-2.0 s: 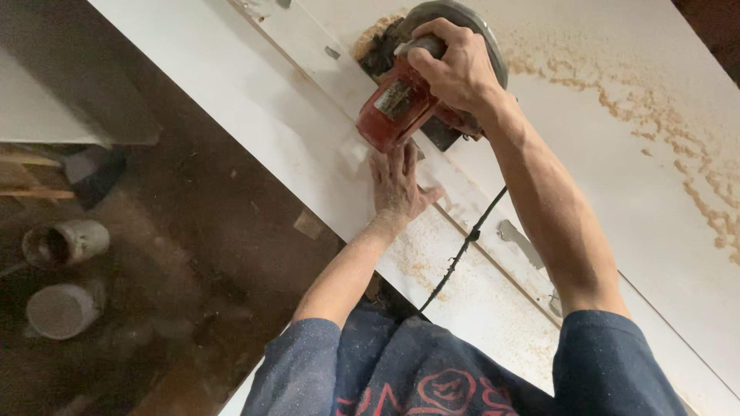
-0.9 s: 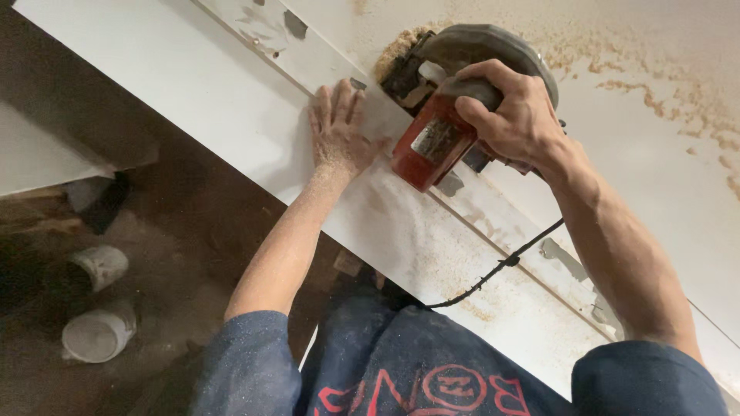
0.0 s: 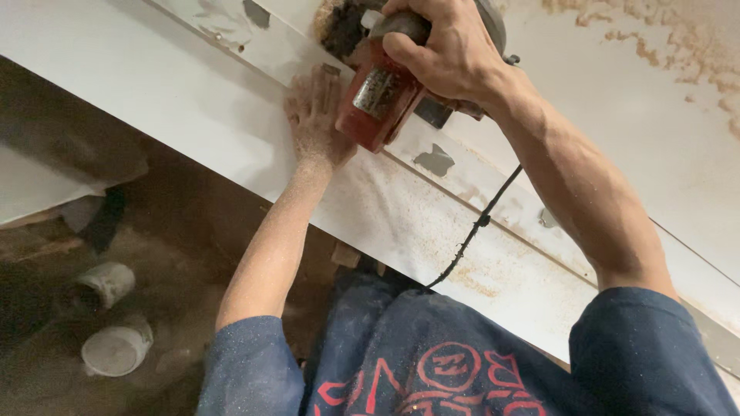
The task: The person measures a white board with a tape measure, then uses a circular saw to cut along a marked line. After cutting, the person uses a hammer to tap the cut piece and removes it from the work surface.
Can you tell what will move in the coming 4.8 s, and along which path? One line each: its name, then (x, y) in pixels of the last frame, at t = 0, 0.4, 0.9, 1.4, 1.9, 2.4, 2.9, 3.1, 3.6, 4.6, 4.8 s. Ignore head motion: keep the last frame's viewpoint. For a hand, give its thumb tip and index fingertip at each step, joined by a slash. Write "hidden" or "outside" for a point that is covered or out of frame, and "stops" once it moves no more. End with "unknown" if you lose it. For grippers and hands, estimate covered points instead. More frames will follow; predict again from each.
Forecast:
red and grey circular saw: (407, 58) (380, 44) (358, 22) (338, 12) outside outside outside outside outside outside outside
left hand: (346, 125)/(334, 75) (358, 122)/(331, 70) (371, 128)/(345, 80) (371, 129)/(328, 77) (371, 129)/(330, 74) (370, 130)/(333, 77) (372, 129)/(336, 78) (372, 129)/(336, 78) (371, 129)/(336, 79) (370, 127)/(335, 72) (364, 127)/(334, 72)
right hand: (398, 41)/(395, 20) (367, 22)/outside (333, 1)/outside outside outside outside outside outside outside (330, 60)/(349, 31) (387, 220)/(402, 211)

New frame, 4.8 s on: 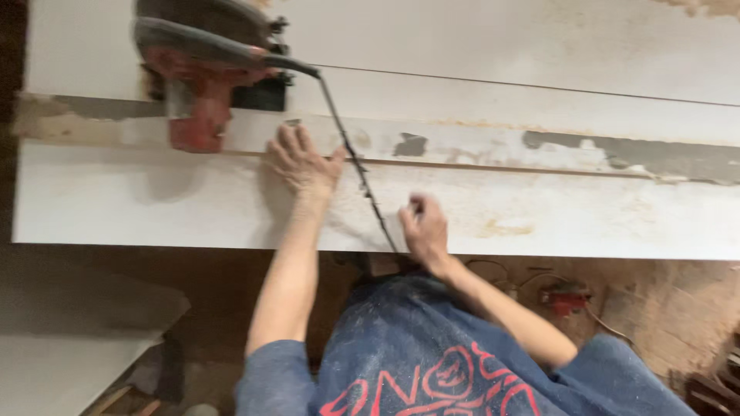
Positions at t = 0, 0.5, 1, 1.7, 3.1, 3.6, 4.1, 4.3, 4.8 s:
red and grey circular saw: (206, 67) (206, 67) (206, 67) (206, 67) (183, 65) (156, 66) (130, 61) (118, 58) (102, 57)
left hand: (343, 151)/(298, 125) (339, 152)/(295, 124) (344, 153)/(297, 125) (198, 154)/(165, 140) (182, 133)/(116, 112) (181, 138)/(122, 115) (172, 134)/(118, 111) (173, 131)/(130, 110) (168, 124)/(133, 101)
right hand: (399, 207)/(408, 194) (391, 257)/(397, 247) (338, 285)/(337, 280) (227, 94)/(226, 77) (128, 50)/(128, 31) (93, 46)/(95, 29) (63, 44)/(64, 23) (49, 42)/(54, 23) (29, 41)/(32, 21)

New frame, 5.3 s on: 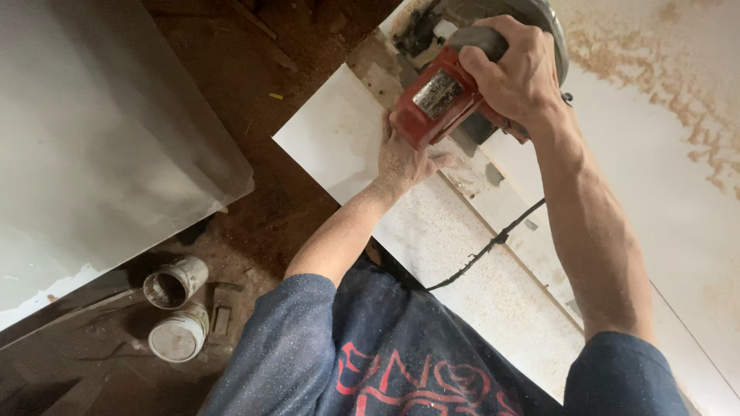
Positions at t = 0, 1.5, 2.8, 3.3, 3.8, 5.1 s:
red and grey circular saw: (472, 65) (435, 45) (415, 24) outside outside outside
left hand: (452, 161)/(443, 110) (451, 161)/(425, 100) (452, 161)/(425, 99) (450, 158)/(425, 101) (448, 160)/(424, 102) (414, 334)/(426, 332)
right hand: (473, 54)/(481, 24) outside/(431, 12) outside outside outside outside

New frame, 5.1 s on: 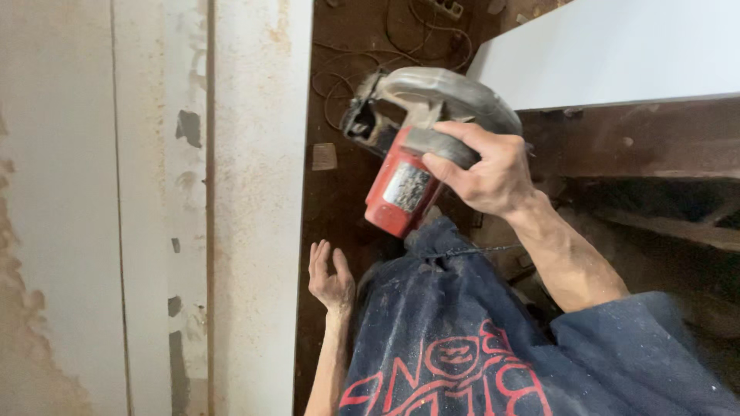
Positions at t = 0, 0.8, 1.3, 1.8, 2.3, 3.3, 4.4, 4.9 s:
red and grey circular saw: (425, 139) (456, 107) (415, 96) (394, 129) stops
left hand: (336, 252)/(326, 245) (433, 147)/(426, 144) (406, 136)/(399, 138) (405, 155)/(399, 154) (407, 161)/(403, 159) outside (157, 364)/(150, 373) (256, 165)/(240, 160)
right hand: (430, 159)/(439, 128) (452, 117)/(436, 96) (401, 122)/(393, 114) (393, 153)/(392, 151) (400, 172)/(391, 170) (188, 401)/(191, 383) (186, 345)/(200, 329) (276, 167)/(285, 168)

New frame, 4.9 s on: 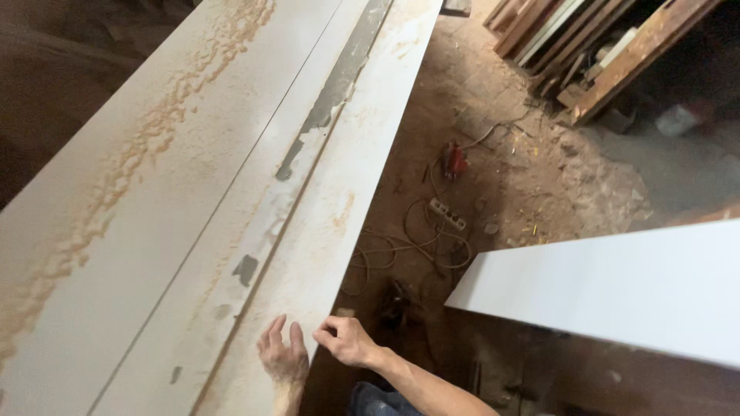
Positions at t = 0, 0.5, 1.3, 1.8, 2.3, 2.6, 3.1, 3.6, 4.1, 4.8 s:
claw hammer with dark handle: hidden hidden hidden hidden outside outside outside (331, 48) (311, 78) (326, 55)
left hand: (295, 323)/(283, 316) (424, 229)/(419, 220) (411, 51)/(407, 45) (379, 18)/(371, 17) (366, 12)/(359, 11) (365, 20)/(358, 17) (365, 25)/(360, 22) (331, 138)/(320, 155) (327, 136)/(316, 153) (326, 134)/(314, 150)
right hand: (316, 332)/(320, 334) (449, 255)/(445, 262) (429, 56)/(428, 63) (387, 1)/(389, 9) outside outside outside (315, 36)/(317, 43) (289, 85)/(281, 87) (302, 38)/(314, 40)

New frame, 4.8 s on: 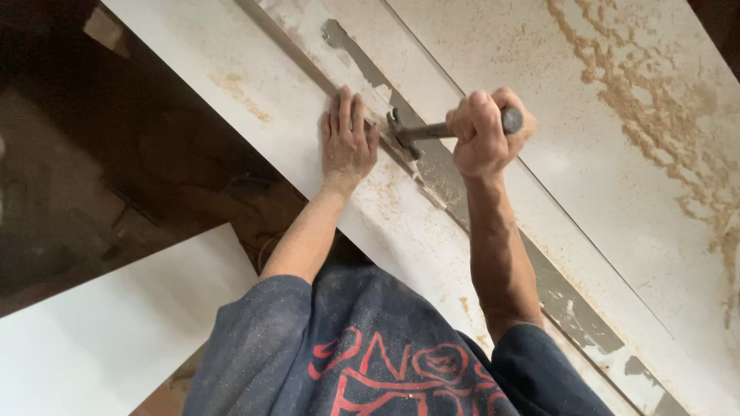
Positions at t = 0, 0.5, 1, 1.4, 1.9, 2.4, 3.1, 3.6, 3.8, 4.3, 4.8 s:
claw hammer with dark handle: (439, 131) (430, 135) (408, 126) (442, 237) (334, 218) (90, 98) outside outside outside outside outside
left hand: (378, 125)/(357, 94) (374, 126)/(351, 95) (372, 127)/(353, 96) (320, 194)/(316, 174) (246, 277)/(252, 277) (168, 274)/(182, 277) outside outside outside outside outside
right hand: (478, 88)/(480, 121) (477, 102)/(476, 131) (398, 53)/(402, 86) (472, 174)/(482, 206) (372, 159)/(389, 188) (86, 1)/(135, 46) outside outside outside outside outside

